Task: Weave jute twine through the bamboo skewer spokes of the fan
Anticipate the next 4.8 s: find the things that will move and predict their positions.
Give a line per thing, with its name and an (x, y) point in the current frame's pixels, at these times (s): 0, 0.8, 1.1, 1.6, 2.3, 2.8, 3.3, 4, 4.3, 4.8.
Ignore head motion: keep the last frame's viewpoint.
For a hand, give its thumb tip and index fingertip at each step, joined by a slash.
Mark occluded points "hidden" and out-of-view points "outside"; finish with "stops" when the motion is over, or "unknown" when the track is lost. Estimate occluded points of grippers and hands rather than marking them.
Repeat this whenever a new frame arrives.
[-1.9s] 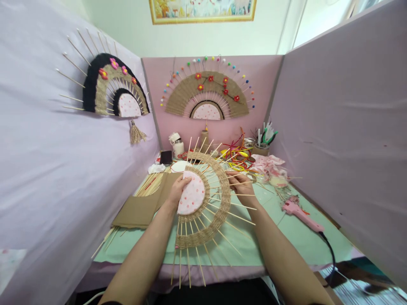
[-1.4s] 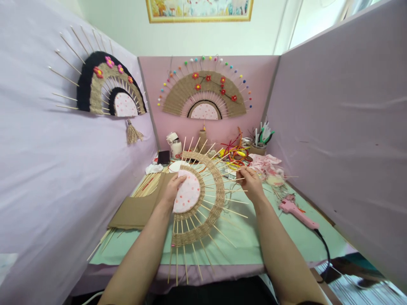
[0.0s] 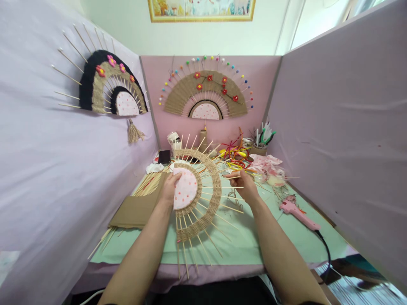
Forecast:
woven bamboo skewer fan with pink center: (196, 191) (194, 188) (193, 187) (193, 186) (191, 183) (189, 181) (185, 180) (187, 181) (189, 180) (195, 177)
jute twine strand: (233, 191) (238, 182) (237, 184) (228, 192) (230, 190) (234, 181) (231, 182) (227, 194) (228, 193) (234, 189)
left hand: (182, 174)/(182, 171) (181, 173)/(179, 170) (178, 172)/(177, 170) (177, 173)/(178, 170) (174, 171)/(173, 168) (172, 171)/(170, 168) (168, 171)/(168, 169) (169, 172)/(171, 170) (172, 171)/(172, 168) (186, 179)/(187, 175)
right hand: (242, 169)/(230, 179) (243, 170)/(236, 172) (245, 169)/(237, 171) (238, 171)/(222, 180) (231, 173)/(223, 178) (235, 171)/(233, 175) (239, 172)/(227, 171) (229, 176)/(220, 183) (227, 175)/(222, 184) (236, 171)/(231, 180)

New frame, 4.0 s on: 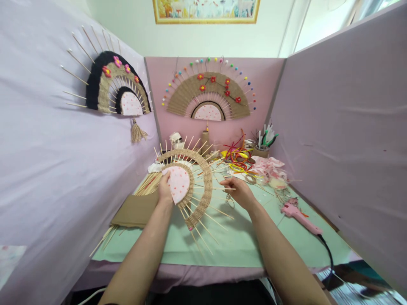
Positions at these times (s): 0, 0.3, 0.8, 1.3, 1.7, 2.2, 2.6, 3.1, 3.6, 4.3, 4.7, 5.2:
woven bamboo skewer fan with pink center: (188, 181) (191, 181) (197, 177) (191, 173) (192, 173) (188, 170) (189, 168) (185, 167) (183, 167) (180, 167) (187, 168) (197, 158)
jute twine strand: (229, 195) (230, 195) (236, 191) (241, 187) (243, 188) (238, 190) (236, 194) (239, 194) (239, 193) (242, 192) (239, 199) (244, 196)
left hand: (171, 172)/(173, 170) (174, 171)/(174, 168) (188, 179)/(189, 176) (181, 174)/(182, 172) (182, 175)/(183, 173) (180, 173)/(181, 169) (181, 173)/(181, 168) (177, 172)/(178, 167) (175, 172)/(176, 167) (174, 171)/(174, 167) (179, 172)/(180, 169) (192, 164)/(192, 163)
right hand: (231, 177)/(222, 184) (229, 177)/(224, 185) (238, 172)/(233, 181) (245, 169)/(237, 176) (250, 169)/(243, 174) (243, 173)/(235, 171) (231, 181)/(226, 177) (233, 179)/(229, 176) (236, 176)/(231, 174) (243, 173)/(240, 176) (227, 189)/(225, 191) (239, 177)/(238, 178)

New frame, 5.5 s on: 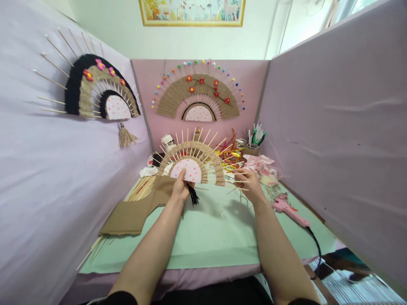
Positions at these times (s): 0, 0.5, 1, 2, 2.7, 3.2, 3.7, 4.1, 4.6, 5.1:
jute twine strand: (240, 191) (239, 189) (240, 185) (227, 190) (235, 191) (230, 190) (224, 194) (225, 195) (224, 196) (227, 193)
left hand: (186, 168)/(186, 167) (181, 169)/(182, 167) (179, 168)/(178, 166) (179, 168)/(179, 166) (177, 168)/(176, 167) (176, 168)/(176, 167) (179, 169)/(178, 167) (184, 170)/(183, 167) (181, 168)/(180, 167) (177, 168)/(177, 166)
right hand: (235, 173)/(234, 173) (236, 172)/(235, 173) (242, 172)/(238, 175) (226, 180)/(222, 179) (240, 178)/(238, 178) (232, 181)/(231, 182) (221, 186)/(221, 189) (229, 179)/(228, 182) (231, 179)/(233, 182) (231, 179)/(232, 180)

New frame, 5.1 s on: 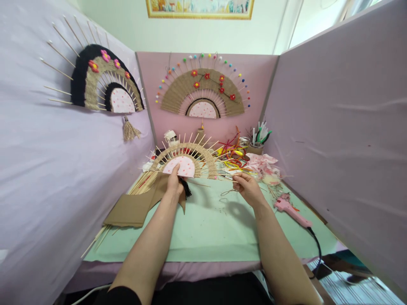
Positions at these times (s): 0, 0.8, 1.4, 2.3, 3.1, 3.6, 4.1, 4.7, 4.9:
woven bamboo skewer fan with pink center: (186, 159) (189, 161) (201, 167) (200, 165) (203, 171) (202, 171) (207, 173) (217, 165) (210, 167)
jute twine strand: (228, 191) (232, 184) (228, 186) (220, 200) (227, 205) (225, 202) (226, 200) (223, 201) (227, 192)
left hand: (180, 164)/(179, 162) (182, 165)/(181, 162) (192, 169)/(192, 166) (190, 168)/(190, 166) (193, 170)/(195, 167) (192, 169)/(193, 167) (190, 167)/(195, 171) (206, 173)/(213, 186) (207, 177)/(215, 181)
right hand: (234, 177)/(235, 178) (235, 176)/(235, 179) (231, 175)/(232, 179) (221, 186)/(221, 199) (227, 191)/(229, 191) (230, 180)/(226, 177) (223, 182)/(216, 178) (229, 176)/(225, 169) (222, 181)/(217, 173)

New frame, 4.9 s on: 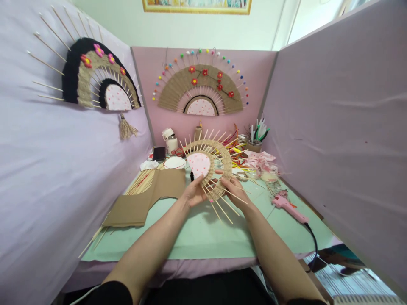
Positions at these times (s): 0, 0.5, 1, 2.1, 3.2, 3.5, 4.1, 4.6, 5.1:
woven bamboo skewer fan with pink center: (209, 165) (200, 163) (201, 166) (191, 161) (202, 167) (194, 164) (197, 164) (208, 170) (206, 170)
jute twine strand: (225, 190) (225, 188) (225, 188) (231, 182) (232, 182) (233, 179) (236, 177) (234, 180) (235, 183)
left hand: (205, 175)/(214, 179) (203, 178)/(210, 171) (205, 188)/(215, 181) (197, 180)/(207, 178) (202, 190)/(215, 174) (196, 184)/(210, 170) (198, 186)/(210, 172) (202, 193)/(216, 178) (199, 191)/(211, 177)
right hand: (220, 179)/(215, 171) (226, 182)/(223, 170) (225, 180)/(223, 170) (231, 177)/(233, 172) (230, 174)/(231, 178) (236, 172)/(235, 172) (240, 170)/(239, 171) (231, 173)/(229, 174) (234, 171)/(234, 173)

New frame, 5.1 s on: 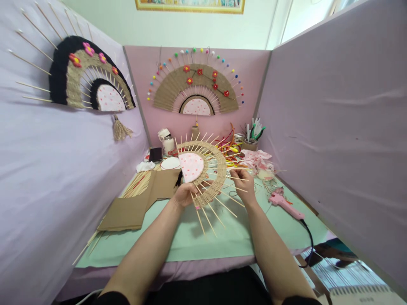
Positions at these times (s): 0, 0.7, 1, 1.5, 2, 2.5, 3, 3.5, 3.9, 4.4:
woven bamboo skewer fan with pink center: (203, 170) (196, 167) (198, 168) (208, 174) (209, 172) (209, 173) (202, 172) (201, 173) (210, 180) (210, 182)
jute twine strand: (232, 182) (235, 176) (237, 174) (235, 174) (236, 176) (234, 177) (236, 176) (241, 176) stops
left hand: (196, 192)/(208, 177) (189, 187)/(201, 176) (187, 189)/(200, 176) (193, 199)/(208, 187) (196, 198)/(209, 186) (195, 177)/(200, 169) (191, 175)/(194, 166) (188, 175)/(194, 168) (195, 182)/(202, 173) (194, 184)/(202, 174)
right hand: (231, 170)/(231, 172) (238, 169)/(237, 171) (242, 168)/(241, 168) (233, 170)/(232, 172) (236, 169)/(235, 169) (234, 169)/(234, 172) (240, 168)/(242, 170) (247, 166)/(250, 169) (238, 169)/(241, 170) (244, 170)/(242, 166)

